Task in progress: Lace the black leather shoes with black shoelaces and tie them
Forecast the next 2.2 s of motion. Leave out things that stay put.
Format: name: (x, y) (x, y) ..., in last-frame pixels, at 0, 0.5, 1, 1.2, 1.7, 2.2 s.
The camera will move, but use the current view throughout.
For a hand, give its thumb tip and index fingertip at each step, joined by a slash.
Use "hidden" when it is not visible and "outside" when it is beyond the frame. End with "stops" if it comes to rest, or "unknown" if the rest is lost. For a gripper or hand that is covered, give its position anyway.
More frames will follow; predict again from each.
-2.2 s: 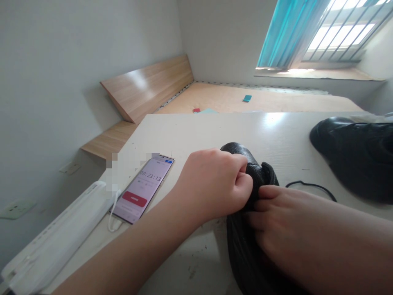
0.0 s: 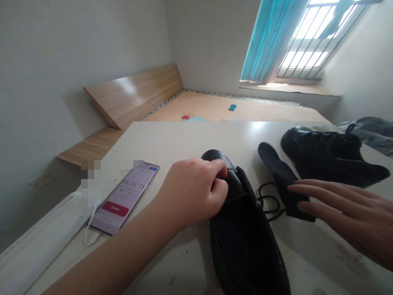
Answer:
black leather shoe: (241, 225) (241, 223) (241, 221) (242, 220) (234, 246) (241, 225)
black insole: hidden (290, 192) (289, 189) (276, 187) (231, 177) (230, 184)
left hand: (215, 180)/(220, 182) (216, 181)/(223, 180) (218, 180)/(226, 178) (220, 181)/(230, 180) (217, 180)/(219, 188) (224, 165)/(208, 187)

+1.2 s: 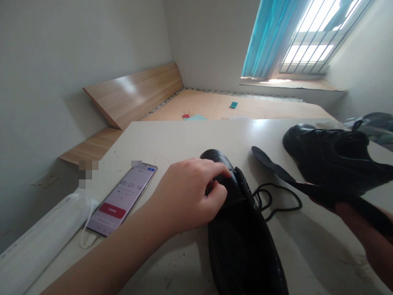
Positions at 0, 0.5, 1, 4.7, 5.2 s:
black leather shoe: (239, 225) (230, 253) (236, 230) (145, 129) (148, 129)
black insole: (273, 188) (227, 181) (226, 188) (120, 113) (120, 110)
left hand: (217, 184)/(228, 182) (213, 183)/(216, 191) (220, 167)/(204, 190) (195, 165)/(211, 153) (203, 165)/(218, 159)

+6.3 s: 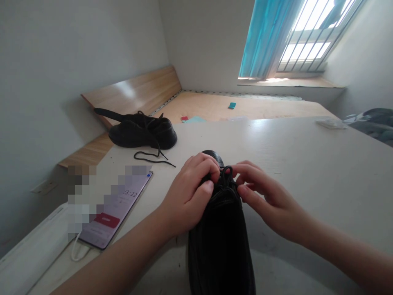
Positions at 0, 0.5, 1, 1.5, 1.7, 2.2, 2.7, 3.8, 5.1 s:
black leather shoe: (219, 225) (220, 218) (220, 218) (219, 218) (219, 217) (217, 217) (218, 221) (220, 214) (220, 224)
black shoelace: (225, 179) (228, 181) (229, 190) (239, 187) (238, 189) (205, 182) (232, 192) (202, 177) (197, 179)
left hand: (210, 180)/(214, 185) (219, 195)/(221, 196) (223, 195)/(222, 196) (223, 191)/(220, 195) (221, 194)/(215, 197) (184, 141)/(180, 178) (224, 187)/(211, 189) (142, 131)/(128, 167) (126, 131)/(121, 193)
right hand: (236, 185)/(228, 178) (242, 199)/(235, 184) (246, 194)/(243, 193) (299, 165)/(292, 197) (284, 158)/(295, 192) (246, 201)/(229, 183) (290, 236)/(295, 262) (323, 158)/(312, 200) (244, 262)/(256, 265)

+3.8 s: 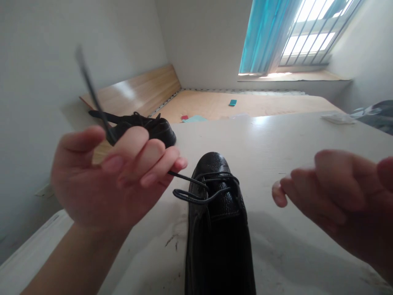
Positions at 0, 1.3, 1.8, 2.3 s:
black leather shoe: (219, 229) (219, 241) (223, 237) (219, 237)
black shoelace: (196, 188) (187, 192) (238, 211) (245, 220)
right hand: (343, 165)/(329, 215) (248, 290)/(262, 290) unknown

